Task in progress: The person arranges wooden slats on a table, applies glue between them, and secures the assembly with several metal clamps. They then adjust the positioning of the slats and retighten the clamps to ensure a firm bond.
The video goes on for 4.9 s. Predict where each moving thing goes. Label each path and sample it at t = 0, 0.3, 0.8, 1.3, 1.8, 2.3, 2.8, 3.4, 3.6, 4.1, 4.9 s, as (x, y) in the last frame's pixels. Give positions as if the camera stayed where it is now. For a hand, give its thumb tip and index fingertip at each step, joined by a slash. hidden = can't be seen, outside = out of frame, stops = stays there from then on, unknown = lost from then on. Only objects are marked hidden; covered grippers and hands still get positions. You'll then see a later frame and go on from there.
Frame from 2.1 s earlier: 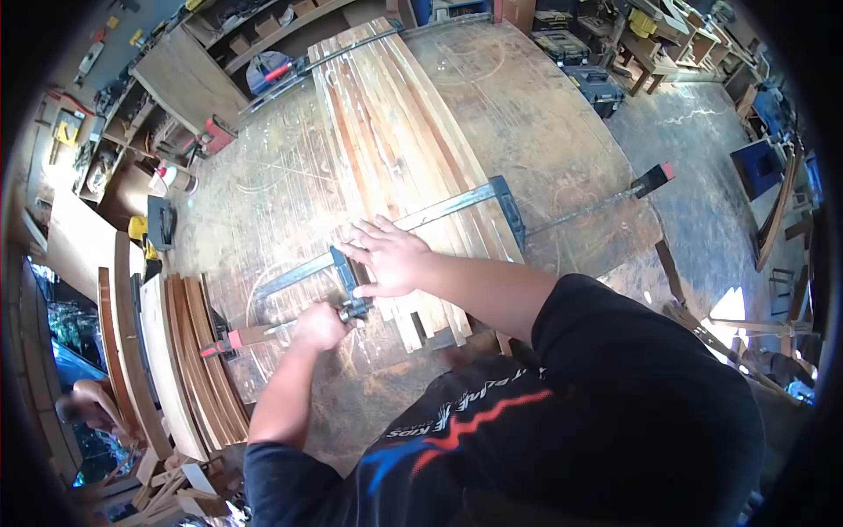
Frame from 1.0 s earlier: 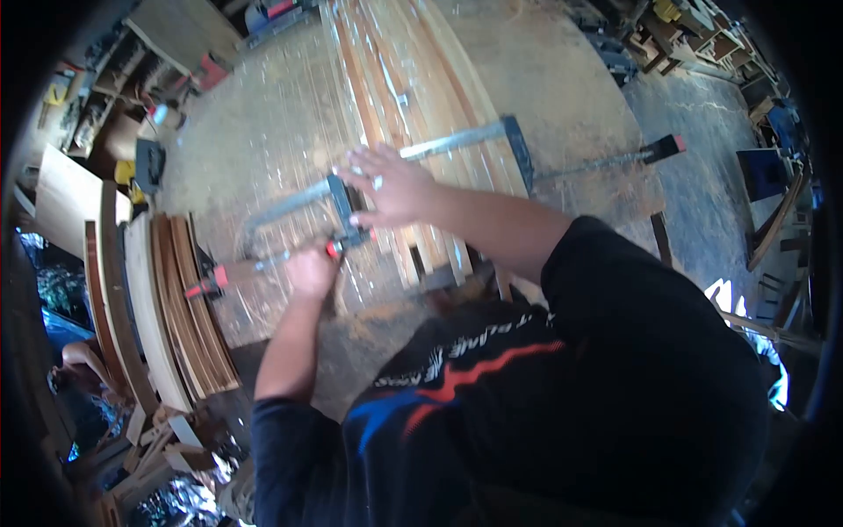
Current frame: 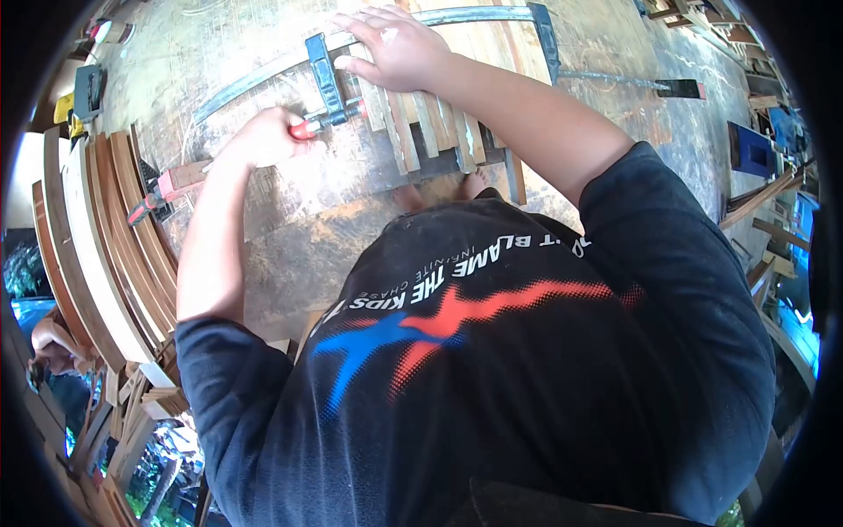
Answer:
steel F-clamp with red handle: (345, 40) (419, 20) (413, 20) (412, 19) (413, 19) (415, 26) (419, 22) (429, 19) (415, 24) (432, 28) (432, 28)
left hand: (321, 147)/(299, 150) (323, 135)/(304, 138) (320, 148)/(301, 145) (329, 130)/(307, 132) (323, 150)/(311, 141) (335, 149)/(319, 133) (338, 136)/(306, 135) (340, 145)/(310, 124) (351, 118)/(319, 91) (696, 173)/(701, 162) (749, 106)/(750, 100)
right hand: (344, 63)/(341, 19) (348, 56)/(347, 12) (348, 57)/(349, 10) (350, 56)/(352, 12) (345, 59)/(348, 13) (351, 61)/(353, 13) (350, 60)/(352, 13) (371, 37)/outside (545, 79)/(543, 31) (703, 204)/(701, 193) (705, 207)/(701, 206)

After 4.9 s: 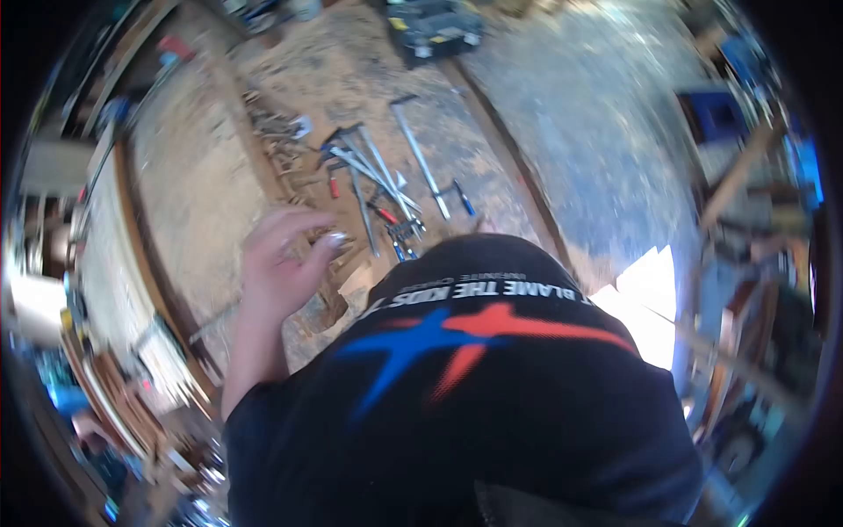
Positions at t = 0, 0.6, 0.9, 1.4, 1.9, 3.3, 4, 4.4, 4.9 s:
steel F-clamp with red handle: (98, 174) (98, 174) (98, 174) (98, 174) (98, 174) (93, 190) stops
left hand: (342, 235)/(335, 217) (348, 90)/(337, 82) outside outside (116, 48)/(107, 54) (109, 152)/(114, 156) stops
right hand: (566, 300)/(569, 295) outside outside outside (156, 29)/(153, 36) (87, 188)/(88, 192) stops

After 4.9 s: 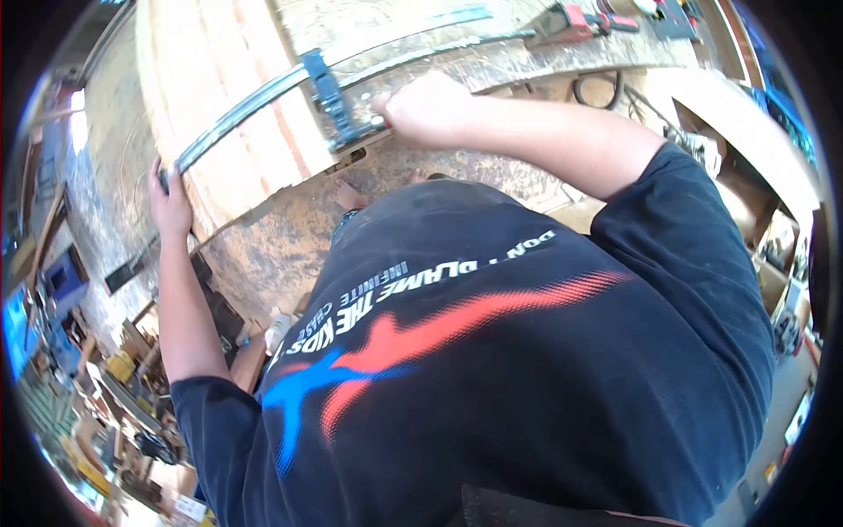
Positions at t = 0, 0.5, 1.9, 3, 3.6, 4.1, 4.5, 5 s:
steel F-clamp with red handle: (279, 86) (275, 89) (271, 93) (272, 91) (260, 100) stops
left hand: (174, 167)/(159, 158) (173, 166)/(159, 156) (172, 168)/(157, 158) (170, 172)/(150, 161) (164, 172)/(151, 162) (105, 313)/(104, 298) (213, 348)/(218, 350) (96, 308)/(99, 308)
right hand: (405, 121)/(402, 111) (414, 120)/(414, 123) (391, 131)/(403, 115) (388, 129)/(382, 104) (402, 128)/(404, 117) (150, 262)/(139, 233) (103, 297)/(100, 286) (74, 254)/(75, 237)

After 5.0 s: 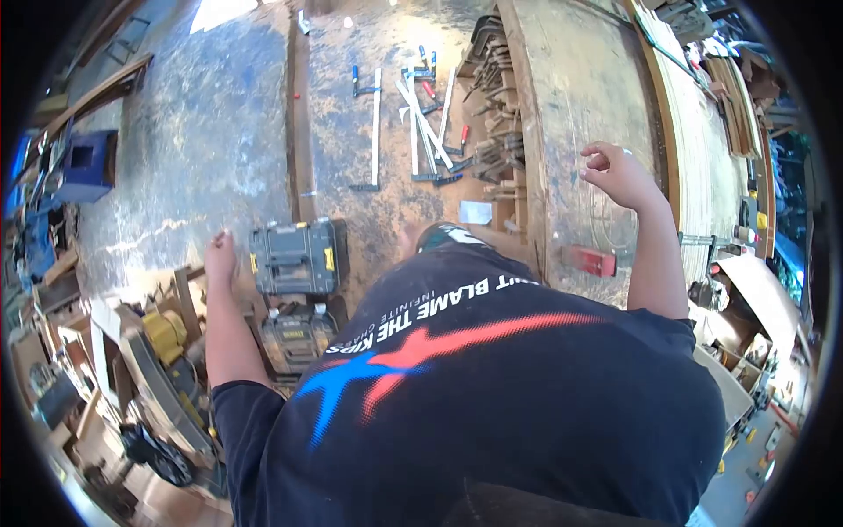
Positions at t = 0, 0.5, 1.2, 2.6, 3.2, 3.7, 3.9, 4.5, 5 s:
steel F-clamp with red handle: (663, 53) (663, 53) (663, 53) (663, 53) (680, 75) stops
left hand: (228, 232)/(225, 236) (253, 161)/(249, 173) outside unknown
right hand: (586, 175)/(587, 157) (416, 9)/(415, 4) outside outside (689, 63)/(686, 66) (691, 65)/(690, 67) (695, 58)/(693, 60) stops

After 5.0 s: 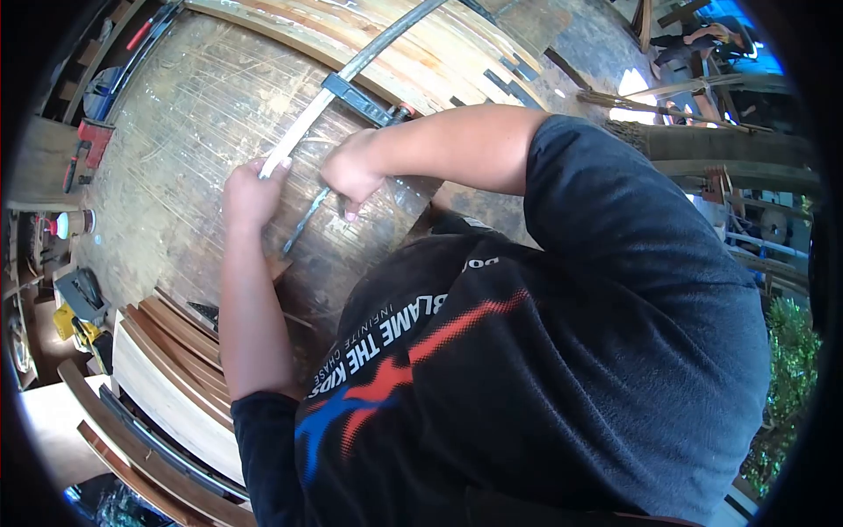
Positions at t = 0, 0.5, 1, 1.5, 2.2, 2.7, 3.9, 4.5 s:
steel F-clamp with red handle: (358, 63) (348, 72) (359, 63) (372, 55) (373, 53) (363, 59) (355, 61) (361, 60)
long bar clamp with red jaws: (307, 219) (307, 219) (303, 216) (298, 187) (315, 162) (321, 158) (310, 172) (320, 158)
left hand: (289, 166)/(275, 169) (273, 180)/(238, 157) (275, 277)/(249, 267) (261, 235)/(213, 202) (258, 189)/(254, 195) stops
right hand: (352, 220)/(357, 187) (344, 213)/(345, 184) (349, 210)/(346, 181) (363, 199)/(361, 181) (372, 189)/(369, 174) (360, 174)/(366, 168) (369, 204)/(386, 189) (359, 177)/(364, 168)

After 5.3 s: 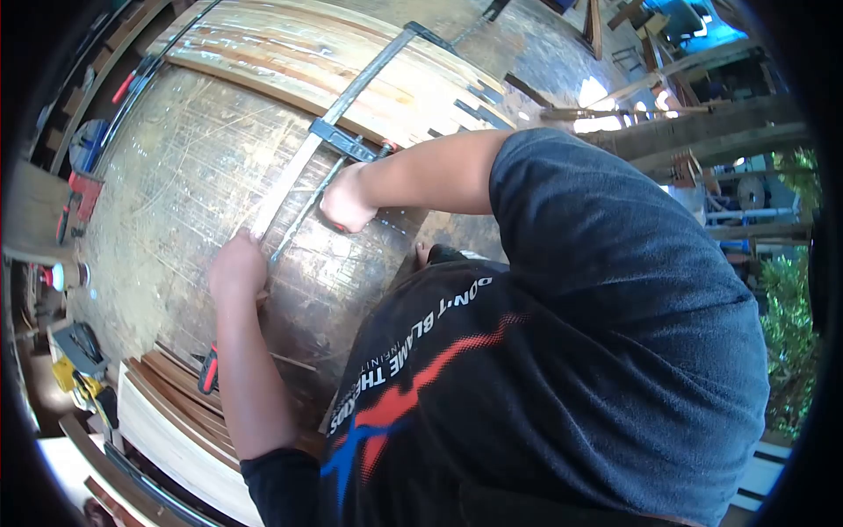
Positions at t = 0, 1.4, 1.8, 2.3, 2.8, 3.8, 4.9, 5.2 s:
steel F-clamp with red handle: (342, 101) (386, 58) (382, 54) (376, 50) (371, 45) stops
long bar clamp with red jaws: (310, 202) (459, 38) stops
left hand: (250, 237)/(247, 242) (408, 52)/(388, 72) outside outside outside outside outside outside
right hand: (354, 222)/(357, 210) (612, 110)/(607, 104) (606, 112)/(605, 115) (581, 38)/(581, 40) outside outside (139, 45)/(135, 51) (129, 79)/(131, 76)

